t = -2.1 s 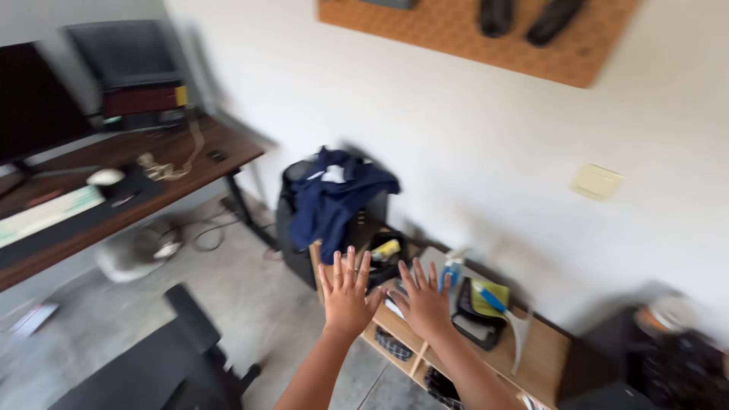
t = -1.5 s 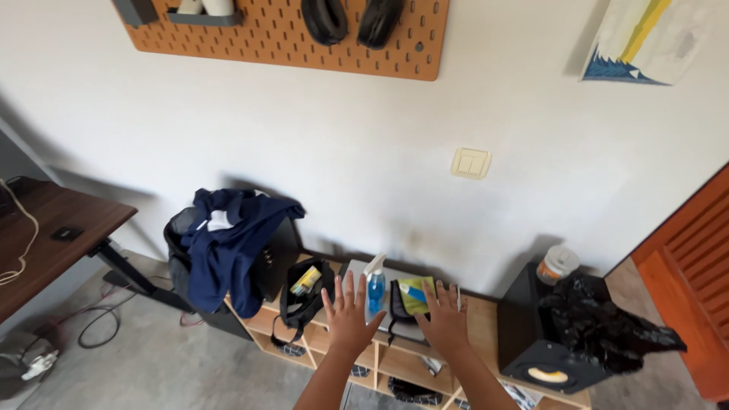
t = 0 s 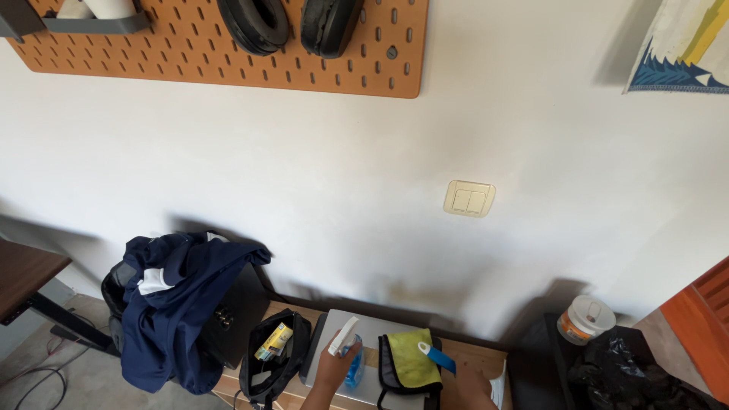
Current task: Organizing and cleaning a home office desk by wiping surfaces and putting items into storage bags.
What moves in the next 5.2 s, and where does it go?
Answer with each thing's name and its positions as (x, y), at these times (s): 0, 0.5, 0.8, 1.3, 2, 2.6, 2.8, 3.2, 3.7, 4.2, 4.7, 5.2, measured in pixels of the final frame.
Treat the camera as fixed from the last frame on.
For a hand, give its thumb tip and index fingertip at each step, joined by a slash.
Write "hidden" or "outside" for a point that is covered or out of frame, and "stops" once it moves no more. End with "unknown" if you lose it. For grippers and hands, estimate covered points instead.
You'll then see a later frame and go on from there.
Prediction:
blue spray bottle: (351, 358) (349, 363) (328, 388) outside outside outside outside outside outside outside outside outside
yellow-green cleaning cloth: (409, 364) (406, 365) (405, 362) (333, 350) outside (13, 337) (10, 336) outside outside outside outside outside
left hand: (361, 344)/(354, 329) (361, 342)/(355, 329) (338, 365)/(333, 355) (224, 403)/(219, 400) outside outside outside outside outside outside outside outside
right hand: (457, 370)/(456, 366) (395, 402)/(392, 365) (392, 375)/(392, 364) (331, 352)/(320, 341) outside outside outside outside outside outside outside outside

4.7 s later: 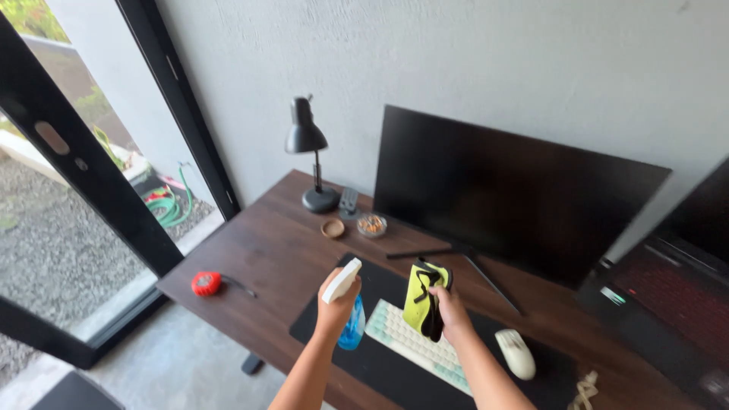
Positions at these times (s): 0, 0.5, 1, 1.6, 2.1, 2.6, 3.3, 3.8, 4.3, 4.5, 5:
blue spray bottle: (350, 310) (317, 272) (313, 248) (278, 232) (280, 237) (277, 236) (277, 236) hidden hidden hidden hidden
yellow-green cleaning cloth: (426, 298) (384, 274) (373, 279) (324, 253) (318, 273) (316, 267) (316, 267) (316, 267) hidden hidden hidden
red tape measure: (206, 282) (206, 282) (206, 282) (206, 282) (206, 282) (209, 275) (300, 263) outside outside hidden hidden
left hand: (360, 279)/(358, 276) (327, 248)/(327, 243) (326, 234)/(327, 230) (293, 219)/(291, 218) (294, 229)/(294, 221) (241, 294)/(239, 266) (306, 283)/(315, 245) outside/(480, 392) outside unknown
right hand: (433, 288)/(431, 279) (383, 262)/(389, 255) (366, 266)/(379, 261) (311, 256)/(323, 244) (283, 284)/(306, 263) (284, 287)/(305, 265) (323, 263)/(336, 257) outside outside unknown

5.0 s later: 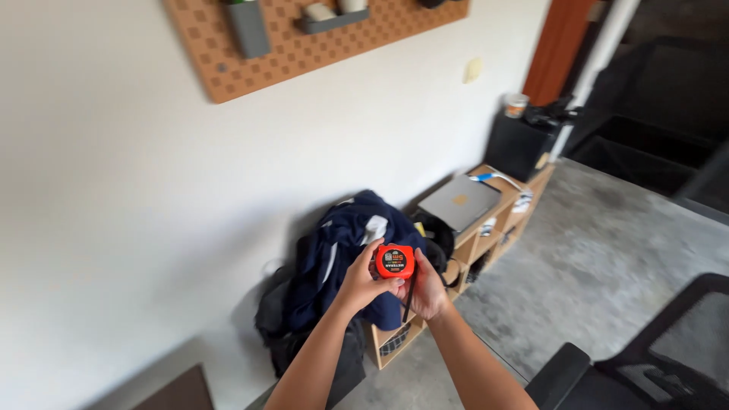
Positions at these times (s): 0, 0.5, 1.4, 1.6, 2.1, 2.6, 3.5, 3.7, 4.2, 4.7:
black zip pouch: (435, 237) (435, 237) (435, 237) (435, 237) (413, 223) (386, 246) (407, 239) (408, 243) (416, 247) (433, 268)
red tape measure: (394, 261) (453, 221) (439, 137) (424, 132) (408, 195) (394, 216) (417, 216) (417, 216) hidden hidden
left hand: (400, 282)/(384, 238) (456, 239)/(447, 202) (446, 143)/(429, 123) (432, 136)/(410, 124) (410, 195)/(392, 196) (408, 244)/(383, 244) (415, 242)/(402, 235) (418, 244)/(406, 235) (425, 250)/(418, 239) (462, 313)/(442, 344)
right hand: (420, 248)/(389, 250) (476, 216)/(456, 211) (450, 132)/(434, 135) (431, 125)/(419, 129) (406, 190)/(401, 189) (389, 212)/(386, 210) (433, 213)/(413, 208) (428, 208)/(418, 217) (430, 228)/(429, 226) (453, 237)/(447, 229)

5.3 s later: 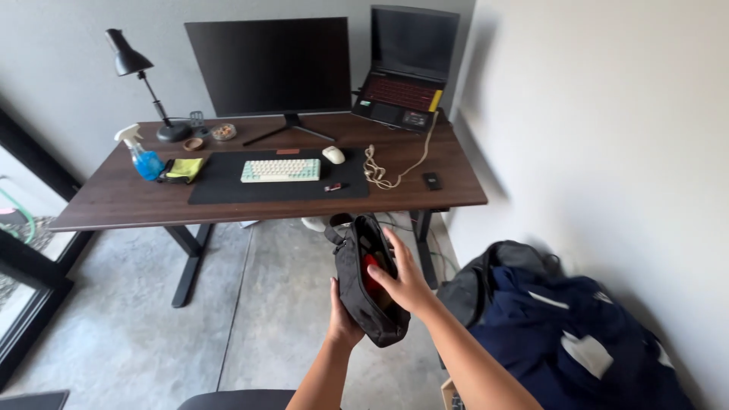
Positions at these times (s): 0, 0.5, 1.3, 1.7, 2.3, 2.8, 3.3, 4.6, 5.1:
black zip pouch: (371, 279) (327, 204) (295, 145) (298, 138) (310, 127) (316, 129) (338, 143) (341, 154) (338, 140)
red tape measure: (370, 273) (326, 201) (294, 144) (298, 138) (312, 127) (318, 131) (340, 144) (338, 157) (338, 157)
small red and black USB stick: (335, 187) (335, 187) (330, 183) (335, 194) (309, 97) hidden hidden hidden hidden
left hand: (332, 279)/(367, 271) (297, 214)/(326, 208) (270, 147)/(296, 148) (276, 139)/(298, 140) (290, 131)/(313, 132) (296, 131)/(319, 133) (318, 145)/(338, 150) (332, 152)/(320, 145) (368, 136)/(362, 123)
right hand: (370, 270)/(380, 234) (333, 194)/(336, 163) (332, 185)/(328, 175) (334, 194)/(336, 188) (307, 95)/(311, 92) (343, 91)/(344, 91) (351, 141)/(357, 145) (420, 188)/(438, 177) (425, 190)/(434, 189)

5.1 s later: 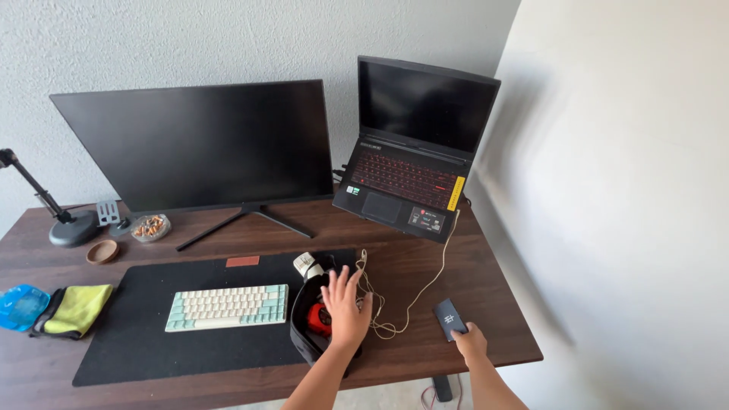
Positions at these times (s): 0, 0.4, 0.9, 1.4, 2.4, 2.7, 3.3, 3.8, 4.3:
black zip pouch: (319, 319) (319, 319) (319, 319) (317, 322) (324, 303) (320, 311) (314, 309) (313, 315) (312, 327)
flat black SSD drive: (450, 319) (406, 248) (328, 282) hidden hidden hidden hidden hidden hidden
left hand: (368, 294)/(358, 270) (371, 252)/(373, 245) (330, 308)/(338, 314) (331, 356)/(327, 344) (324, 355)/(334, 349) (336, 358)/(334, 354) (327, 358)/(333, 359) (332, 319)/(328, 317) (329, 308)/(324, 307)
right hand: (451, 331)/(464, 326) (422, 244)/(425, 250) (327, 265)/(326, 261) (324, 297)/(321, 295) (343, 356)/(351, 341) (328, 361)/(348, 352) (330, 360)/(336, 359) (330, 359)/(338, 363) (327, 341)/(341, 330)

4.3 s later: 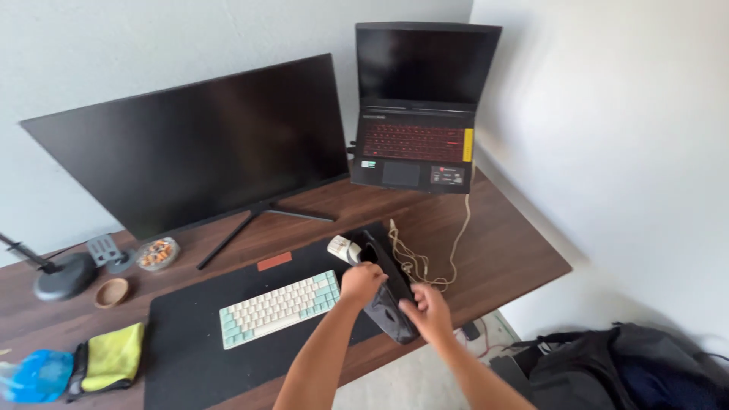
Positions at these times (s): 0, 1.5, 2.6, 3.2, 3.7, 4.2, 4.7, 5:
black zip pouch: (385, 294) (381, 284) (387, 244) (421, 208) (531, 215) outside outside outside
left hand: (386, 274)/(380, 275) (385, 291)/(376, 296) (367, 241)/(356, 235) (397, 211)/(397, 205) (496, 206)/(514, 211) outside outside outside
right hand: (400, 303)/(409, 289) (353, 238)/(354, 236) (407, 221)/(385, 224) (476, 181)/(439, 183) (562, 262)/(580, 235) outside outside outside

